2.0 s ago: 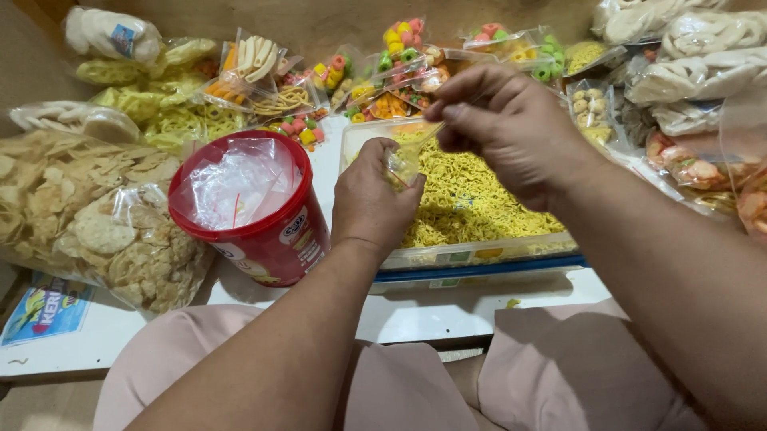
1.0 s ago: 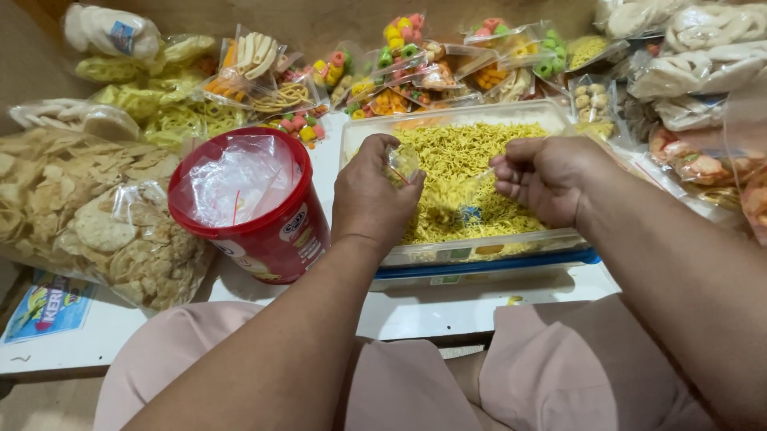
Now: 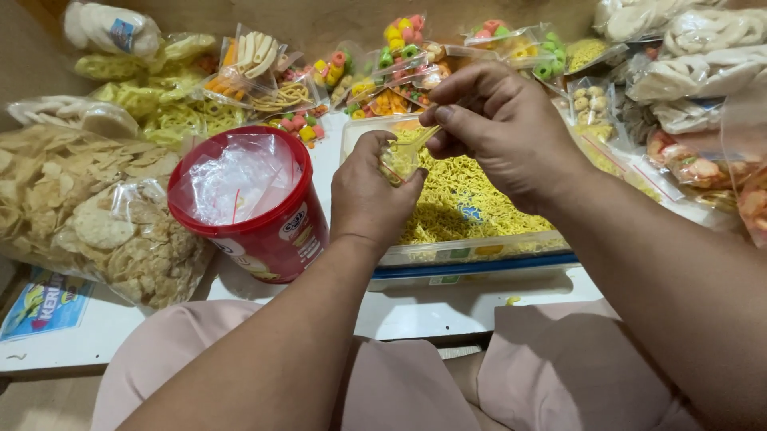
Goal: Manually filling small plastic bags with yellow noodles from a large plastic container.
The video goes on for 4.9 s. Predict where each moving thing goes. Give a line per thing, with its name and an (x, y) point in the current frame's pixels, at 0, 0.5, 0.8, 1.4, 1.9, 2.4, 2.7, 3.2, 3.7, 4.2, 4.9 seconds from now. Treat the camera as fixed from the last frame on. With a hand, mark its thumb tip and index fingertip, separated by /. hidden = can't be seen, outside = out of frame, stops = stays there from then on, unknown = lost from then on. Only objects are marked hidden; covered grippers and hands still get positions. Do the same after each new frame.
small clear zip bag: (399, 164) (394, 147) (416, 189) (461, 179) (455, 186) (454, 189) (457, 189) (454, 164) (453, 161) (450, 165) (449, 166)
clear plastic spoon: (422, 139) (455, 88) hidden hidden hidden hidden hidden (475, 218) stops
left hand: (416, 178)/(391, 145) (416, 159)/(391, 126) (404, 144)/(424, 118) (452, 153)/(439, 163) (434, 162)/(433, 177) (421, 162)/(428, 184) (437, 160)/(442, 179) (442, 147)/(435, 138) (430, 149)/(429, 141) (420, 149)/(425, 143) (414, 150)/(425, 152)
right hand: (440, 115)/(438, 100) (505, 53)/(515, 34) (468, 162)/(457, 141) (465, 149)/(472, 158) (461, 158)/(476, 172) (468, 156)/(477, 168) (462, 159)/(474, 174) (467, 148)/(468, 151) (473, 142)/(475, 129) (479, 143)/(478, 138) (476, 142)/(474, 138)

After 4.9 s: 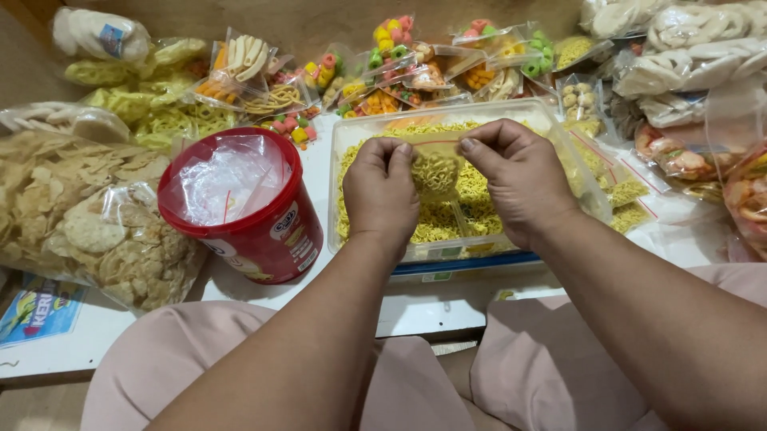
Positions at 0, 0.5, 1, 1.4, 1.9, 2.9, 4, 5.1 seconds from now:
small clear zip bag: (436, 166) (440, 172) (443, 177) (443, 183) (447, 171) (431, 159) (430, 169) (418, 172)
left hand: (402, 151)/(412, 153) (432, 164)/(435, 161) (434, 164)/(437, 163) (440, 169)/(440, 167) (427, 162)/(432, 155) (402, 141)/(410, 148) (434, 153)/(369, 126) (402, 141)/(392, 138)
right hand: (462, 142)/(460, 138) (447, 154)/(449, 141) (453, 157)/(450, 155) (443, 162)/(443, 159) (463, 143)/(458, 142) (438, 184)/(443, 174) (443, 163)/(451, 174) (435, 171)/(432, 171)

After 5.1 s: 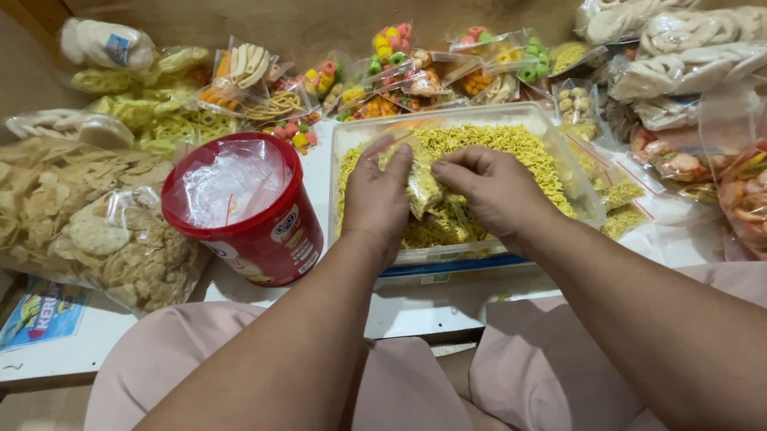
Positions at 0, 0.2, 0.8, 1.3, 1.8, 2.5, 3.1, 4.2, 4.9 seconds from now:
small clear zip bag: (418, 175) (423, 172) (438, 171) (449, 180) (441, 162) (443, 182) (443, 176) (590, 100) hidden
left hand: (402, 144)/(392, 141) (395, 131)/(398, 147) (432, 175)/(408, 158) (433, 164)/(434, 182) (439, 156)/(428, 167) (430, 171)/(428, 180) (436, 168)/(428, 182) (440, 170)/(399, 129) (389, 173)/(393, 160)
right hand: (434, 173)/(432, 173) (435, 176)/(438, 188) (458, 152)/(462, 169) (459, 150)/(463, 163) (443, 167)/(466, 181) (447, 168)/(464, 180) (442, 144)/(466, 172) (620, 93)/(643, 89) (451, 224)/(412, 229)

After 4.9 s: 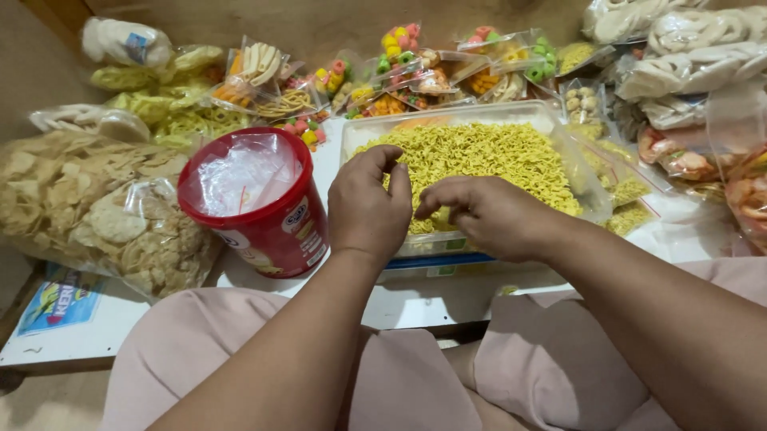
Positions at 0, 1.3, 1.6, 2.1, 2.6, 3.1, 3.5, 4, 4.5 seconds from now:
small clear zip bag: hidden (225, 111) (188, 95) (363, 106) (412, 149) (417, 164) (411, 146) (424, 175) (433, 195)
left hand: (397, 167)/(400, 154) (185, 107)/(185, 108) (155, 102)/(163, 101) (330, 85)/(324, 83) (369, 133)/(368, 134) (397, 140)/(391, 151) (423, 161)/(398, 161) (422, 191)/(410, 166) (439, 207)/(426, 181)
right hand: (458, 217)/(419, 223) (455, 223)/(428, 230) (458, 224)/(429, 230) (439, 198)/(438, 203) (457, 164)/(453, 181) (459, 175)/(462, 179) (505, 132)/(490, 136) (464, 178)/(438, 165) (459, 202)/(439, 201)

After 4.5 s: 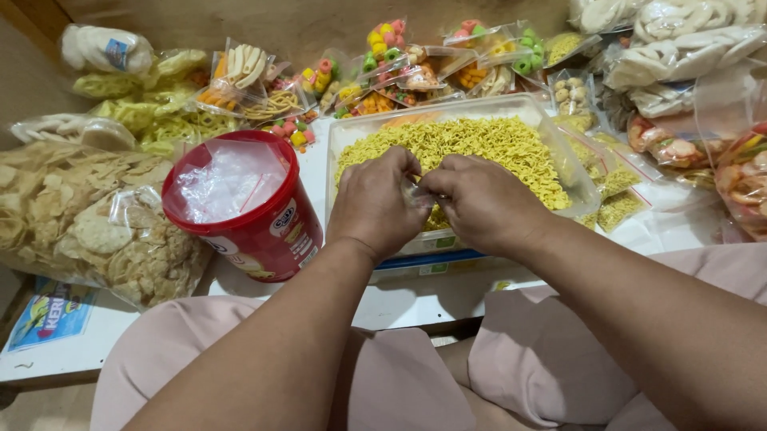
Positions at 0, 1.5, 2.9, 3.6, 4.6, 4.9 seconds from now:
small clear zip bag: (418, 192) (396, 173) stops
clear plastic spoon: hidden (476, 189) (408, 151) (464, 176) (458, 130) (432, 145)
left hand: (425, 204)/(411, 178) (395, 187)/(387, 154) (408, 182)/(381, 153) (400, 180)/(383, 153) (399, 183)/(381, 152) (401, 189)/(375, 149)
right hand: (445, 198)/(425, 197) (507, 142)/(503, 140) (428, 139)/(421, 130) (487, 145)/(482, 144) (504, 108)/(504, 98) (466, 105)/(475, 96)

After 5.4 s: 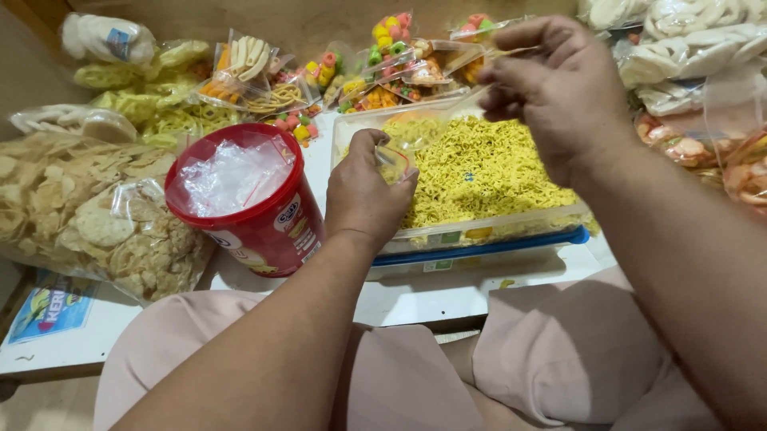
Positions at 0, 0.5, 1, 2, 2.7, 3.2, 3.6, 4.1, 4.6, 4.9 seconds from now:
small clear zip bag: (394, 164) (398, 162) (385, 159) (389, 134) (363, 151) (367, 150) (376, 152) (398, 138) (397, 140) (398, 176)
clear plastic spoon: (455, 108) (474, 178) (469, 166) (405, 122) (477, 177) (460, 169) (463, 109) (426, 110) (427, 105) hidden
left hand: (408, 178)/(381, 143) (409, 178)/(386, 146) (395, 169)/(372, 140) (413, 149)/(381, 118) (392, 151)/(355, 129) (391, 154)/(359, 130) (398, 164)/(370, 130) (421, 150)/(393, 120) (421, 156)/(385, 121) (391, 106)/(359, 108)
right hand: (497, 63)/(506, 41) (497, 148)/(499, 145) (512, 131)/(507, 132) (428, 114)/(419, 106) (494, 138)/(498, 132) (497, 140)/(495, 139) (517, 76)/(506, 87) (446, 75)/(455, 65) (454, 78)/(449, 67) (484, 118)/(465, 119)

